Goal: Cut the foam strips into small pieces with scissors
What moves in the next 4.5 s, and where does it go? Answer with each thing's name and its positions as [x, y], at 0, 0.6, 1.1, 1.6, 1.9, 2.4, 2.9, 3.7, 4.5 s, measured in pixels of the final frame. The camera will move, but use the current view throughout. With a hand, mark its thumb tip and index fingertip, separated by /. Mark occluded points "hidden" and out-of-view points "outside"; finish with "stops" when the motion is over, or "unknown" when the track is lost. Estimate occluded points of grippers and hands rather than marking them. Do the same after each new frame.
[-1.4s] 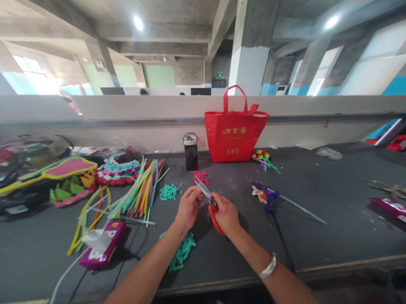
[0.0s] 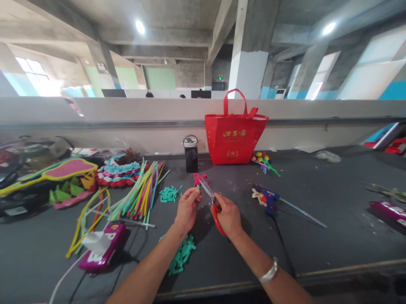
red and yellow handled scissors: [214, 203] [212, 205] [212, 205] [211, 204] [212, 205] [224, 198] [230, 196] [237, 202] [247, 218]
short teal strip piece: [200, 189] [200, 193] [199, 192] [199, 192] [199, 191] [202, 189] [216, 199] [221, 212] [182, 188]
left hand: [199, 191]/[199, 193] [199, 192]/[199, 193] [199, 191]/[199, 193] [199, 191]/[200, 193] [200, 192]/[200, 193] [203, 192]/[203, 195] [211, 204]/[213, 206] [219, 211]/[220, 214] [180, 197]/[181, 198]
right hand: [216, 206]/[212, 195] [216, 208]/[210, 198] [216, 208]/[210, 198] [215, 208]/[210, 199] [216, 208]/[210, 199] [220, 199]/[218, 192] [219, 198]/[222, 189] [227, 206]/[228, 194] [238, 215]/[234, 216]

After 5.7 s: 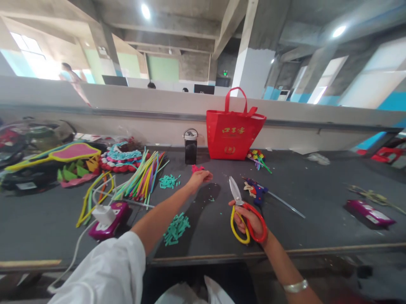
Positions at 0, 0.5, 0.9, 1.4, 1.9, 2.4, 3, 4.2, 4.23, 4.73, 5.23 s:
red and yellow handled scissors: [241, 208] [241, 206] [241, 205] [240, 207] [241, 207] [241, 206] [241, 206] [241, 207] [241, 207] [235, 200] [232, 193]
left hand: [211, 174]/[214, 178] [216, 187]/[222, 185] [216, 186]/[220, 186] [217, 193]/[220, 191] [211, 184]/[214, 182] [220, 217]/[223, 211] [222, 222]/[220, 207] [188, 230]/[192, 230] [188, 229]/[191, 230] [214, 196]/[213, 197] [222, 196]/[219, 195]
right hand: [237, 207]/[231, 204] [237, 207]/[231, 203] [237, 207]/[231, 203] [236, 206]/[230, 202] [236, 206]/[230, 202] [236, 207]/[230, 203] [237, 207]/[230, 203] [237, 207]/[231, 203] [237, 207]/[231, 203] [226, 205]/[226, 192] [224, 197]/[224, 188]

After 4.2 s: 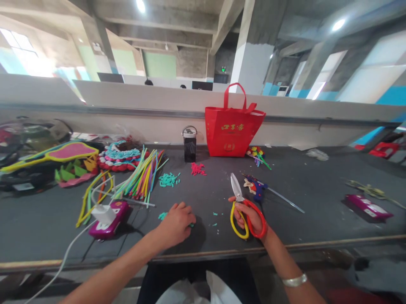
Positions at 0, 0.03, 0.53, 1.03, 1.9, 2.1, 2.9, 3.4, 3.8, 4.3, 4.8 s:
red and yellow handled scissors: [241, 203] [241, 203] [235, 196] [232, 189] hidden hidden [222, 192] [217, 194] stops
short teal strip piece: hidden hidden [213, 190] [221, 192] [223, 195] [220, 195] [210, 184] [206, 182] stops
left hand: [188, 227]/[192, 227] [189, 226]/[192, 227] [214, 193]/[213, 194] [222, 193]/[219, 192] [222, 199]/[222, 197] [220, 198]/[219, 200] [210, 185]/[210, 184] [208, 184]/[206, 183] stops
right hand: [237, 204]/[231, 200] [237, 204]/[231, 200] [226, 201]/[226, 189] [224, 194]/[224, 185] unknown

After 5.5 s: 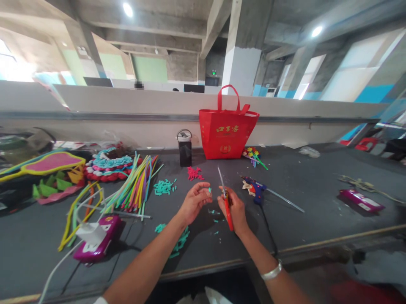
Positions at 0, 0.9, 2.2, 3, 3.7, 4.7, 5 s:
red and yellow handled scissors: [225, 197] [232, 193] [215, 200] [215, 201] [215, 202] [226, 197] [229, 195]
short teal strip piece: [209, 190] [218, 198] [203, 188] [204, 188] [204, 188] [216, 202] [217, 203]
left hand: [211, 195]/[210, 186] [216, 199]/[215, 197] [206, 190]/[205, 190] [206, 190]/[206, 191] [207, 191]/[207, 192] [216, 205]/[215, 206] [217, 206]/[216, 208]
right hand: [221, 198]/[221, 188] [223, 196]/[225, 187] [219, 204]/[215, 193] stops

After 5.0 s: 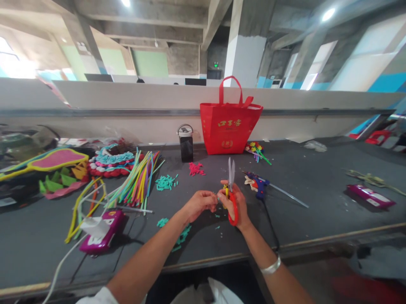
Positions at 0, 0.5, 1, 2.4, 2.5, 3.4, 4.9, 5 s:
red and yellow handled scissors: [230, 191] [232, 191] [231, 192] [218, 197] stops
short teal strip piece: [218, 198] [218, 199] [219, 196] [207, 185] [207, 185] [209, 188] stops
left hand: [217, 201]/[216, 203] [216, 201]/[216, 203] [220, 200]/[219, 200] [209, 186]/[209, 187] [209, 186]/[209, 187] [211, 189]/[211, 189] stops
right hand: [221, 194]/[223, 184] [222, 193]/[224, 184] [222, 193]/[224, 184] [220, 201]/[217, 190] stops

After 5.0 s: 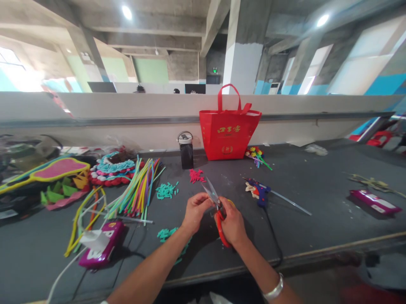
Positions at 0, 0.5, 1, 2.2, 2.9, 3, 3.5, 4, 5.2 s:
red and yellow handled scissors: [218, 209] [229, 206] [230, 205] [228, 204] [229, 205] [231, 205] [228, 207] [223, 208] [228, 207]
short teal strip piece: [211, 197] [213, 196] [175, 185] hidden hidden hidden hidden hidden hidden
short teal strip piece: hidden hidden hidden [180, 227] [212, 205] [217, 204] [216, 207] [219, 206] [219, 204]
left hand: [214, 201]/[214, 201] [214, 199]/[215, 199] [176, 186]/[174, 190] [177, 225]/[179, 228] [214, 204]/[212, 205] [218, 202]/[216, 202] [216, 200]/[216, 199] [217, 207]/[217, 211] [217, 207]/[217, 210]
right hand: [220, 213]/[217, 199] [225, 207]/[227, 196] [227, 205]/[230, 196] [225, 208]/[227, 198] [227, 205]/[229, 194] [227, 205]/[229, 193] [222, 207]/[223, 195] [222, 208]/[222, 195] [224, 206]/[226, 195]

